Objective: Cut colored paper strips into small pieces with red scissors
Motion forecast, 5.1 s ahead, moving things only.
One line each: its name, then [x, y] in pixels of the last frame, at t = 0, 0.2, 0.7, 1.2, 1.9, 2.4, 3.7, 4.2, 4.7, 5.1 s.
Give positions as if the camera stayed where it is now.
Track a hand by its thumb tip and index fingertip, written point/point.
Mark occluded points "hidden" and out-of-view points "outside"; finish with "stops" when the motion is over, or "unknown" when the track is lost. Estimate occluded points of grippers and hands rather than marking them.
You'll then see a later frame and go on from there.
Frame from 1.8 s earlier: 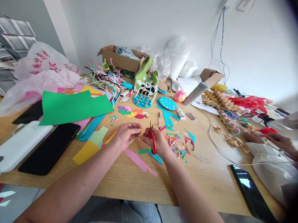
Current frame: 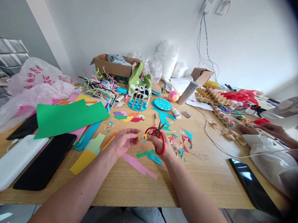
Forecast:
red scissors: [156, 136] [158, 135] [155, 138] [155, 137] [147, 147] stops
small stack of colored paper pieces: [144, 138] [147, 136] [143, 141] [144, 139] [136, 131] [139, 134] [140, 137] stops
left hand: [138, 136]/[139, 131] [138, 134]/[139, 130] [142, 141]/[142, 142] [144, 140]/[143, 142] [138, 130]/[138, 130] [140, 132]/[140, 133] [141, 135]/[139, 135] [141, 135]/[140, 135] [141, 135]/[140, 137] [141, 136]/[139, 137]
right hand: [147, 135]/[149, 135] [150, 134]/[151, 134] [144, 141]/[146, 139] [145, 137]/[147, 137] [136, 143]/[145, 150] [135, 143]/[143, 151] stops

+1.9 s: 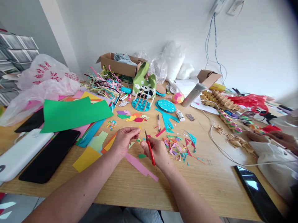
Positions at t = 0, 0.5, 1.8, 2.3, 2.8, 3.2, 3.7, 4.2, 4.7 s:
small stack of colored paper pieces: [139, 131] [142, 134] [143, 137] stops
left hand: [142, 130]/[141, 131] [144, 132]/[143, 134] [144, 135]/[143, 135] stops

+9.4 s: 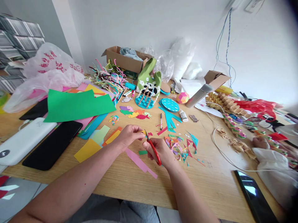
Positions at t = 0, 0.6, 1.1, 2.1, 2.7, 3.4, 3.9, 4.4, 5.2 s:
left hand: [146, 136]/[145, 136] [146, 131]/[144, 134] [147, 135]/[144, 135] [147, 135]/[144, 129] [146, 135]/[144, 128] stops

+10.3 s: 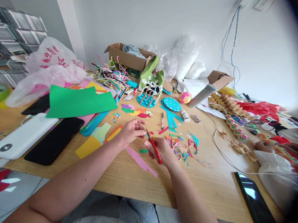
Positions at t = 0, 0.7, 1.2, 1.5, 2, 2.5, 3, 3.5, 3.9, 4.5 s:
red scissors: [154, 146] [154, 146] [154, 146] [154, 146] [156, 144] [162, 140] [161, 139] [162, 141] [163, 143] [162, 138]
small stack of colored paper pieces: [146, 130] [146, 130] [146, 130] [146, 130] [144, 129] [138, 132] hidden hidden hidden hidden
left hand: [147, 133]/[147, 124] [146, 132]/[145, 123] [147, 132]/[145, 123] [146, 133]/[145, 123] [145, 130]/[144, 122] [137, 133]/[141, 124] [135, 130]/[140, 123] [137, 126]/[141, 122] [141, 125]/[143, 122] [136, 129]/[138, 130]
right hand: [141, 144]/[149, 152] [142, 144]/[150, 151] [142, 145]/[150, 151] [142, 145]/[150, 151] [144, 141]/[155, 149] [150, 135]/[159, 144] [150, 134]/[158, 144] [149, 136]/[159, 147] [151, 142]/[160, 151] [158, 135]/[159, 137]

